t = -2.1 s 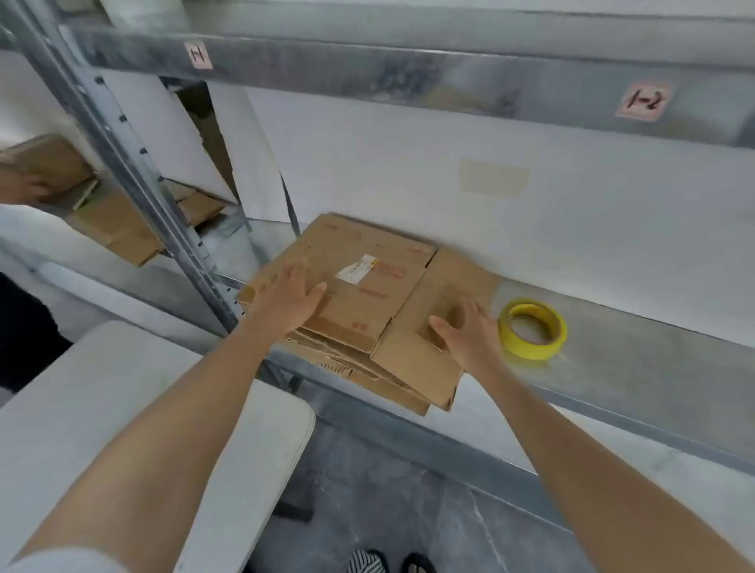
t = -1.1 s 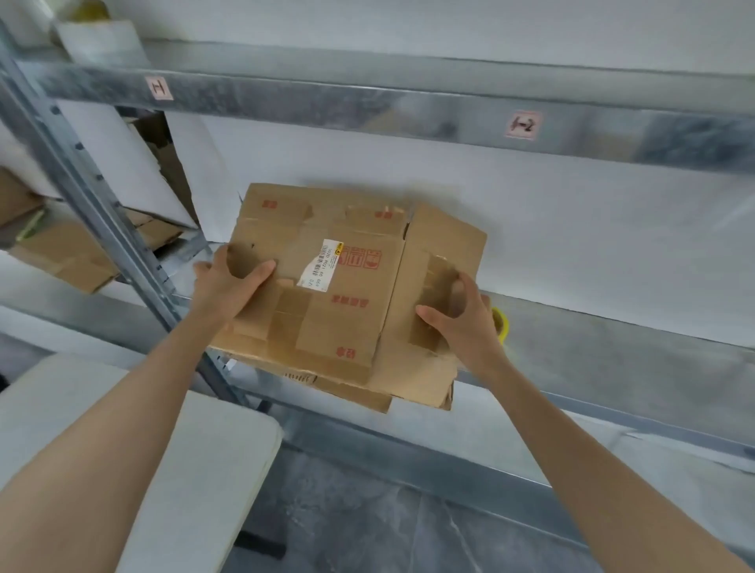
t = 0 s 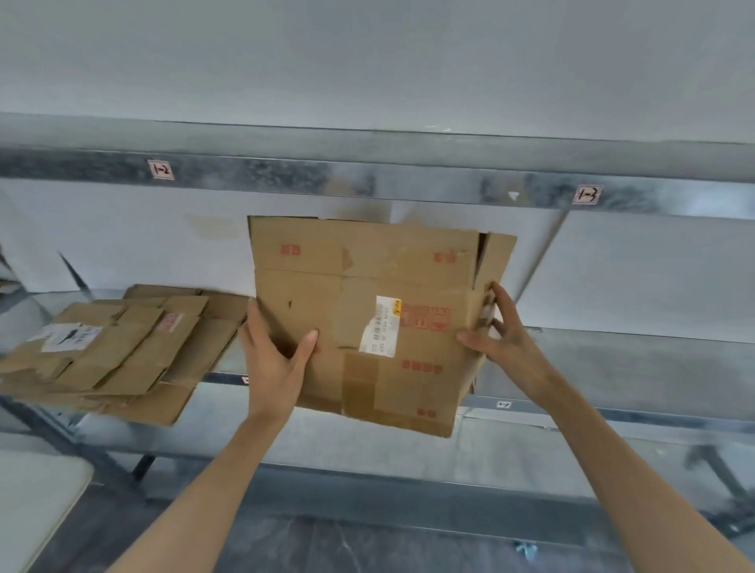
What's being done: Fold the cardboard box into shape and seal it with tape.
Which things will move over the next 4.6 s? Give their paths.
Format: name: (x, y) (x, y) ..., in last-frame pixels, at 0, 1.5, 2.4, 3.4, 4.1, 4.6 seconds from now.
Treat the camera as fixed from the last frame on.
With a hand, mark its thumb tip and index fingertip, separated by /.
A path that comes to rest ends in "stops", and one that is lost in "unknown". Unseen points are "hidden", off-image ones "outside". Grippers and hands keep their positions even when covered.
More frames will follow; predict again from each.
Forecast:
brown cardboard box with red print: (375, 321) (381, 322) (389, 321) (381, 330) (358, 326) (361, 333)
left hand: (316, 330)/(257, 297) (297, 284)/(293, 266) (325, 300)/(323, 288) (318, 299)/(296, 279) (305, 290)/(269, 246) (301, 289)/(306, 273)
right hand: (449, 336)/(486, 280) (482, 262)/(468, 256) (476, 282)/(455, 286) (452, 306)/(474, 287) (427, 303)/(458, 275) (433, 304)/(433, 285)

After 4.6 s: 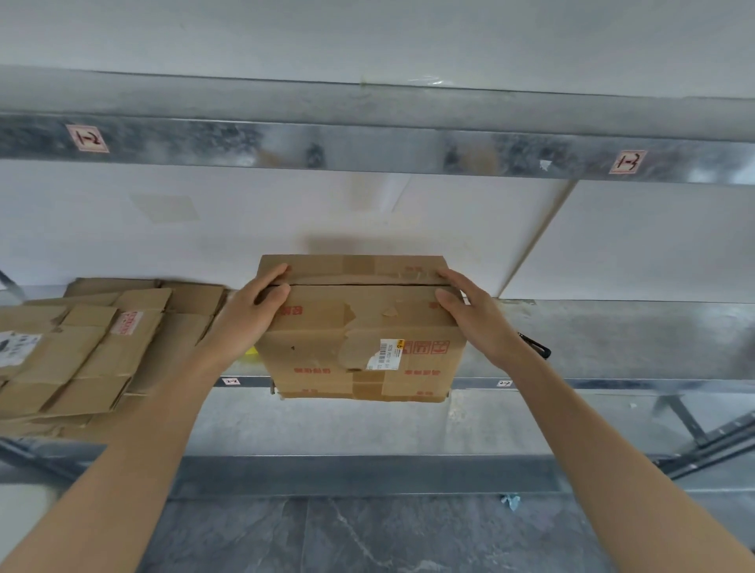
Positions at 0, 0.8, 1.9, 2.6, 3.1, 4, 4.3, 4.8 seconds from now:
brown cardboard box with red print: (360, 326) (375, 329) (370, 332) (370, 330) (370, 328) (345, 337) stops
yellow tape roll: (251, 350) (251, 350) (251, 350) (213, 323) (164, 304) (319, 267) (332, 267) (295, 256)
left hand: (287, 280)/(289, 260) (304, 287)/(303, 265) (297, 295)/(296, 272) (242, 358)/(250, 327) (218, 317)/(217, 313) (318, 298)/(316, 289) (315, 301)/(311, 289) (315, 291)/(316, 279)
right hand: (439, 289)/(435, 267) (455, 291)/(451, 269) (407, 293)/(402, 273) (344, 298)/(349, 267) (338, 294)/(346, 265) (325, 277)/(325, 278) (337, 279)/(333, 277) (335, 277)/(337, 280)

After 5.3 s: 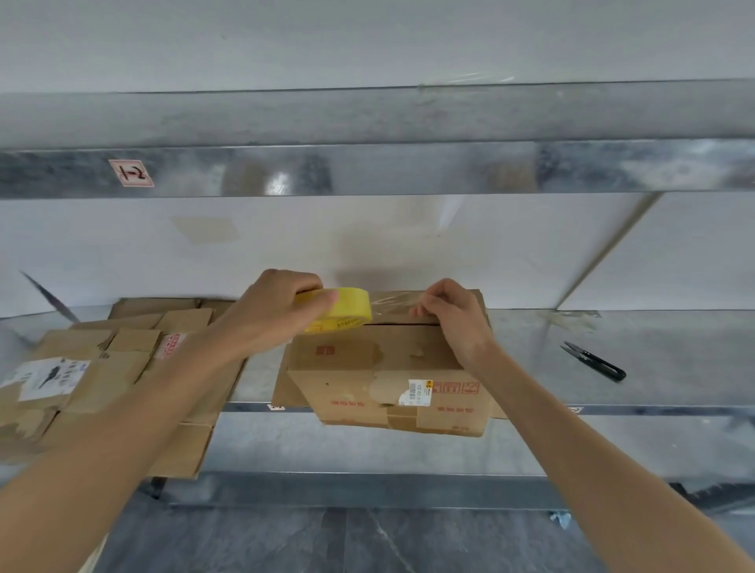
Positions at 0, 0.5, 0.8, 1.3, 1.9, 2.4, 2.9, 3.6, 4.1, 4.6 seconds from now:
yellow tape roll: (334, 310) (363, 305) (381, 304) (422, 309) (442, 309) (441, 307) (437, 302) (363, 297) (346, 293) (307, 305)
left hand: (341, 289)/(308, 313) (371, 279)/(348, 299) (406, 282)/(364, 295) (414, 276)/(385, 304) (439, 283)/(407, 301) (442, 282)/(415, 299) (429, 266)/(413, 307) (379, 277)/(349, 284) (369, 271)/(314, 285) (332, 270)/(292, 291)
right hand: (426, 297)/(424, 303) (439, 284)/(447, 300) (456, 307)/(465, 321) (510, 317)/(520, 325) (509, 328)/(517, 338) (504, 348)/(505, 319) (415, 338)/(445, 284) (414, 332)/(437, 280) (375, 340)/(402, 287) (374, 340)/(393, 288)

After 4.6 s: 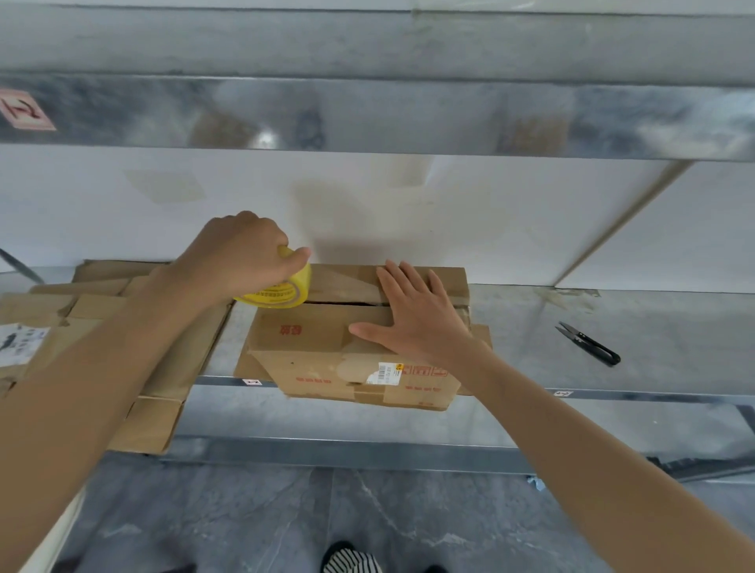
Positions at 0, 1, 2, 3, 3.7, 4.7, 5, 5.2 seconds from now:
brown cardboard box with red print: (363, 338) (365, 340) (380, 335) (445, 340) (448, 330) stops
yellow tape roll: (276, 281) (226, 310) hidden (314, 336) (313, 328) (320, 336) (322, 331) (325, 321)
black thread snips: (590, 345) (590, 345) (590, 345) (590, 345) hidden (584, 259) (412, 257) (362, 265)
left hand: (308, 241)/(260, 264) (247, 276)/(226, 302) (273, 290)/(248, 322) (346, 311)/(304, 322) (352, 312)/(294, 306) (362, 313)/(307, 322) (355, 309)/(311, 317) (346, 303)/(317, 318)
right hand: (354, 320)/(379, 261) (355, 322)/(379, 265) (295, 353)/(323, 289) (394, 321)/(406, 282) (575, 317)/(574, 300) (583, 255)/(582, 260) (406, 255)/(408, 256) (358, 259)/(361, 274)

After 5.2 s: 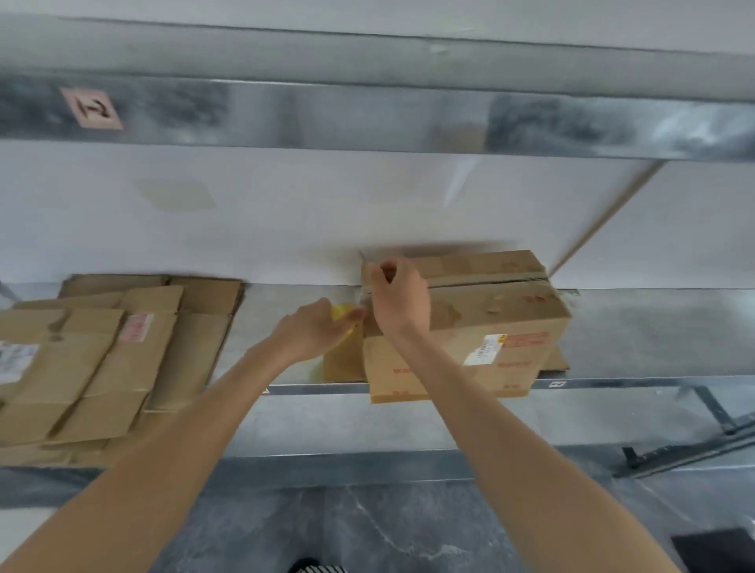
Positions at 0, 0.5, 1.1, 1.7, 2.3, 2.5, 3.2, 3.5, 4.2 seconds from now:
yellow tape roll: (340, 324) (292, 327) (299, 330) (296, 328) (294, 315) (292, 314) (272, 314) (277, 320) (279, 326)
black thread snips: (377, 267) (390, 274) (344, 279) (337, 335) (335, 328) (335, 311) (375, 268) (377, 272) (410, 264)
left hand: (362, 305)/(330, 322) (325, 311)/(310, 315) (316, 308)/(329, 314) (309, 304)/(324, 306) (306, 296)/(321, 297) (307, 300)/(320, 299) (285, 315)/(291, 306) (284, 306)/(297, 312) (302, 352)/(306, 316)
right hand: (374, 261)/(376, 275) (384, 266)/(392, 279) (339, 274)/(337, 281) (337, 322)/(328, 338) (333, 322)/(325, 341) (332, 300)/(327, 321) (367, 296)/(385, 274) (374, 312)/(391, 262) (403, 265)/(409, 267)

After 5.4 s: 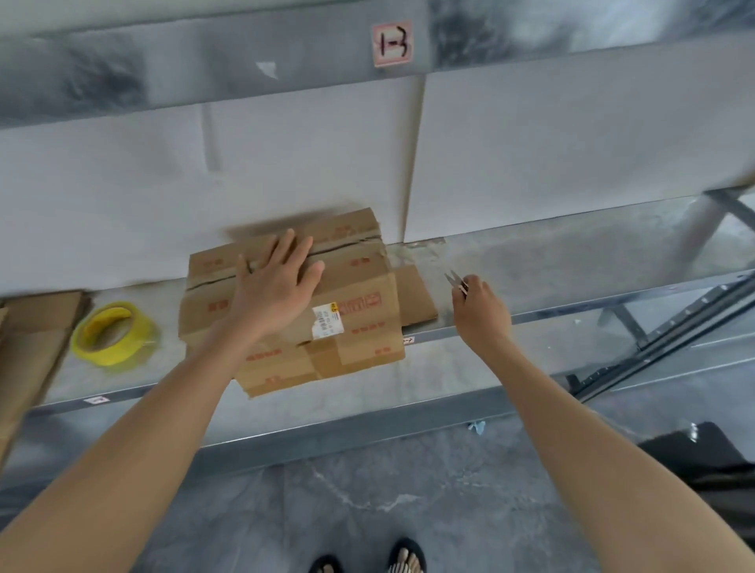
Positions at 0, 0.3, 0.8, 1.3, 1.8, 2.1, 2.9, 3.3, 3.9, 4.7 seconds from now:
brown cardboard box with red print: (295, 301) (297, 296) (292, 298) (282, 303) (192, 323) (130, 347) (205, 330) (195, 281) (185, 292) (180, 284)
black thread snips: (460, 285) (463, 287) (469, 279) (477, 287) stops
left hand: (318, 261)/(308, 233) (315, 260)/(307, 233) (316, 261)/(308, 234) (331, 248)/(307, 206) (237, 282)/(193, 193) (140, 313)/(15, 176) (199, 392)/(71, 307) (196, 334)/(94, 258) (185, 350)/(80, 275) (26, 411)/(6, 369)
right hand: (462, 287)/(464, 291) (471, 285)/(474, 291) (470, 282)/(476, 276) (347, 275)/(358, 291) (251, 308)/(300, 287) (165, 332)/(235, 248) (246, 355)/(251, 254) (233, 298)/(235, 205) (221, 304)/(221, 213) (65, 405)/(73, 351)

